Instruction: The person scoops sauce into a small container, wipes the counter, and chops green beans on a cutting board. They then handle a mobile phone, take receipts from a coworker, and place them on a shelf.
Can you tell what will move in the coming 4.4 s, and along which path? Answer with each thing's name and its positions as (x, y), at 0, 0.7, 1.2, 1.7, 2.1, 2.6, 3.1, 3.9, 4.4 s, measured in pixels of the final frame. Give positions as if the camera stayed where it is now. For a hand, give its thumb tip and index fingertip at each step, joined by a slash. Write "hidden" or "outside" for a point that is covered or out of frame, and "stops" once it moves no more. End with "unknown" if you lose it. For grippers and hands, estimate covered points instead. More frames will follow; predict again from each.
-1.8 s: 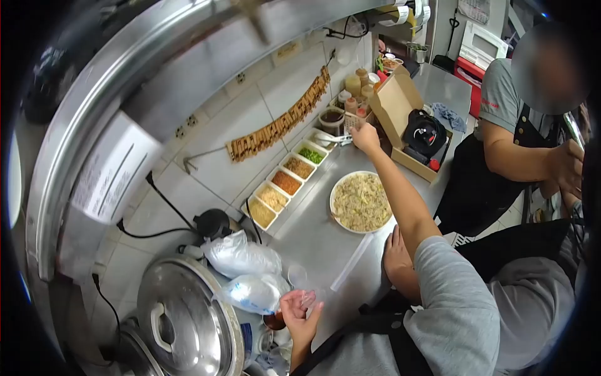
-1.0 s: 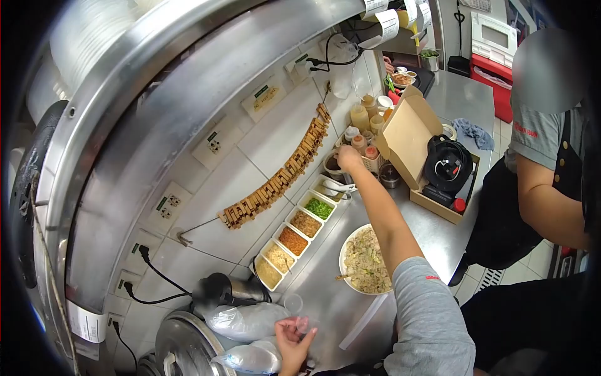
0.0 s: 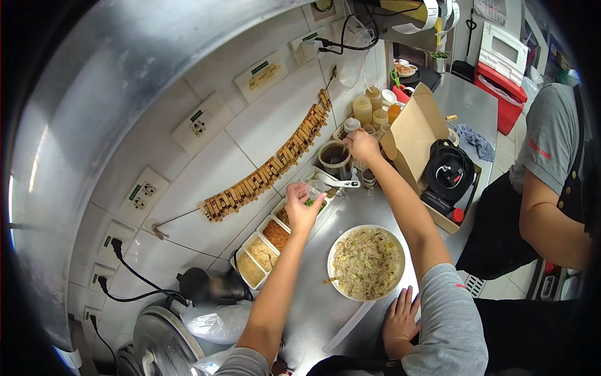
small clear plastic sauce cup with lid: (312, 194) (322, 177) (326, 173) (324, 168) (320, 171) (328, 171) (326, 179) (327, 174) (328, 171)
small sauce spoon: (345, 149) (337, 154) (343, 154) (344, 146) (330, 165) (340, 165) (338, 152) (346, 152) (347, 150)
left hand: (324, 194)/(302, 186) (332, 180)/(312, 170) (335, 176)/(316, 167) (334, 170)/(315, 163) (331, 169)/(308, 166) (340, 172)/(319, 165) (333, 182)/(315, 174) (335, 176)/(316, 169) (338, 174)/(319, 165)
right hand: (346, 141)/(350, 142) (345, 149)/(349, 150) (358, 143)/(363, 146) (358, 137)/(362, 142) (343, 167)/(347, 167) (350, 167)/(353, 166) (347, 155)/(347, 153) (360, 145)/(363, 151) (362, 141)/(363, 147)

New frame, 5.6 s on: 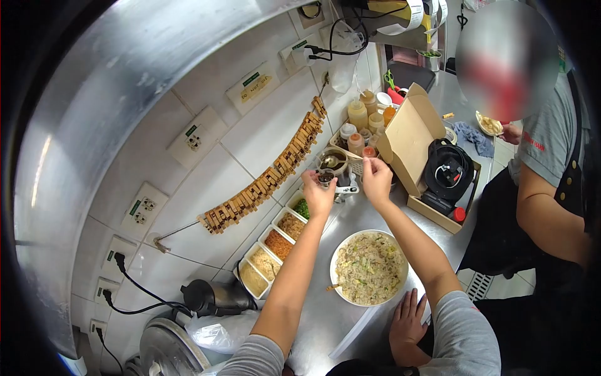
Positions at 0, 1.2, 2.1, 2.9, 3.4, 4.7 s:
small clear plastic sauce cup with lid: (325, 178) (348, 367) outside outside outside outside
left hand: (335, 178)/(314, 173) (352, 375)/(335, 363) outside outside outside outside
right hand: (366, 159)/(365, 164) (354, 357)/(365, 356) outside (344, 373)/(346, 369) (343, 374)/(346, 369) outside

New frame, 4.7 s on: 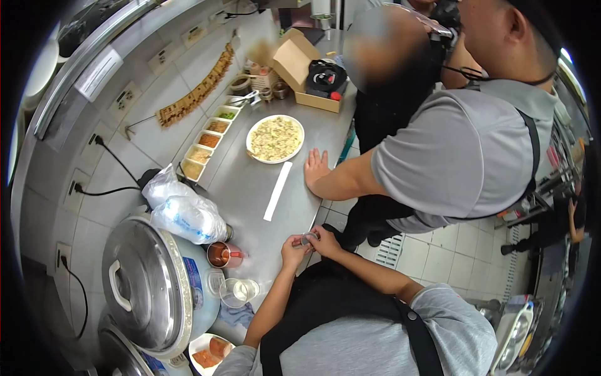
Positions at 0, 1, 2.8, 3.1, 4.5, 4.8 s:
small clear plastic sauce cup with lid: (305, 241) (405, 273) hidden (405, 269) (421, 278) (424, 269)
left hand: (306, 246)/(301, 239) (393, 244)/(396, 248) unknown
right hand: (309, 236)/(312, 234) (409, 268)/(406, 272) unknown

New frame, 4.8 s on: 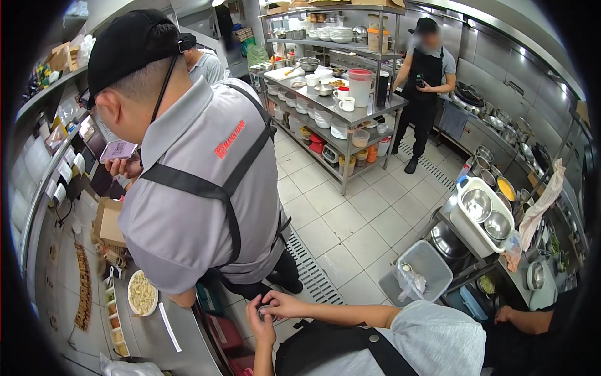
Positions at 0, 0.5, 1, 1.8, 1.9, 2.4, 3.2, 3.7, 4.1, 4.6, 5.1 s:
small clear plastic sauce cup with lid: (263, 311) (279, 320) (270, 334) (270, 326) (270, 325) (270, 321) hidden hidden (285, 312) (273, 328) hidden
small clear plastic bag: hidden hidden hidden hidden hidden (232, 326) (263, 325) (259, 327) (262, 327) (272, 324) (269, 319)
left hand: (269, 311)/(260, 298) (238, 309)/(264, 294) outside unknown
right hand: (263, 310)/(265, 303) (275, 319)/(272, 306) (262, 334)/(258, 329) unknown

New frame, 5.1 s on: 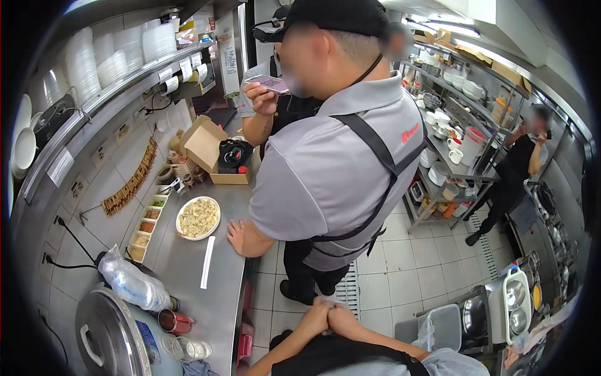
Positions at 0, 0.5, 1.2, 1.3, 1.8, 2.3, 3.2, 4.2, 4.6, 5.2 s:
small clear plastic sauce cup with lid: hidden hidden hidden hidden (317, 282) (321, 296) hidden hidden (313, 324) (309, 296)
small clear plastic bag: (328, 303) (338, 317) (339, 305) (336, 306) (301, 290) (321, 294) (331, 299) (315, 307) (318, 326) (328, 290)
left hand: (329, 317)/(328, 305) (318, 313)/(316, 295) (317, 291)/(332, 293) (319, 292)/(330, 293) (281, 298)/(293, 292) (317, 306)/(312, 291) (316, 317)/(319, 317) (318, 297)/(322, 292) (321, 324)/(322, 320) (316, 297)/(319, 287)
right hand: (330, 320)/(329, 315) (321, 324)/(318, 314) (322, 307)/(328, 298) (320, 308)/(322, 300) (348, 305)/(344, 287) (317, 295)/(315, 291) (346, 297)/(346, 281) (326, 325)/(328, 335) (332, 320)/(336, 327) (338, 290)/(315, 296)

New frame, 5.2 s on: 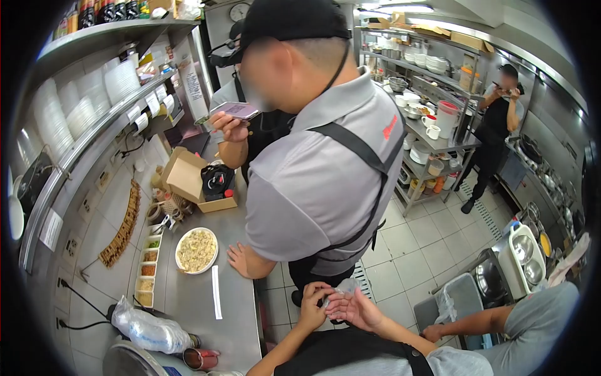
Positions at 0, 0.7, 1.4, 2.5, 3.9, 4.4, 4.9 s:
small clear plastic sauce cup with lid: (326, 303) (317, 300) (302, 295) (315, 306) (305, 310) (252, 321) (205, 317)
small clear plastic bag: (343, 292) (336, 290) (313, 281) (317, 299) (305, 303) (252, 317) (203, 315)
left hand: (333, 303)/(333, 292) (323, 299)/(322, 292) (309, 292)/(308, 289) (317, 309)/(318, 304) (314, 314)/(306, 304) (253, 322)/(253, 319) (210, 315)/(204, 319)
right hand: (353, 291)/(332, 301) (324, 308)/(326, 305) (305, 299)/(313, 298) (326, 305)/(334, 305) (313, 307)/(320, 305) (294, 324)/(293, 321) (290, 331)/(288, 325)

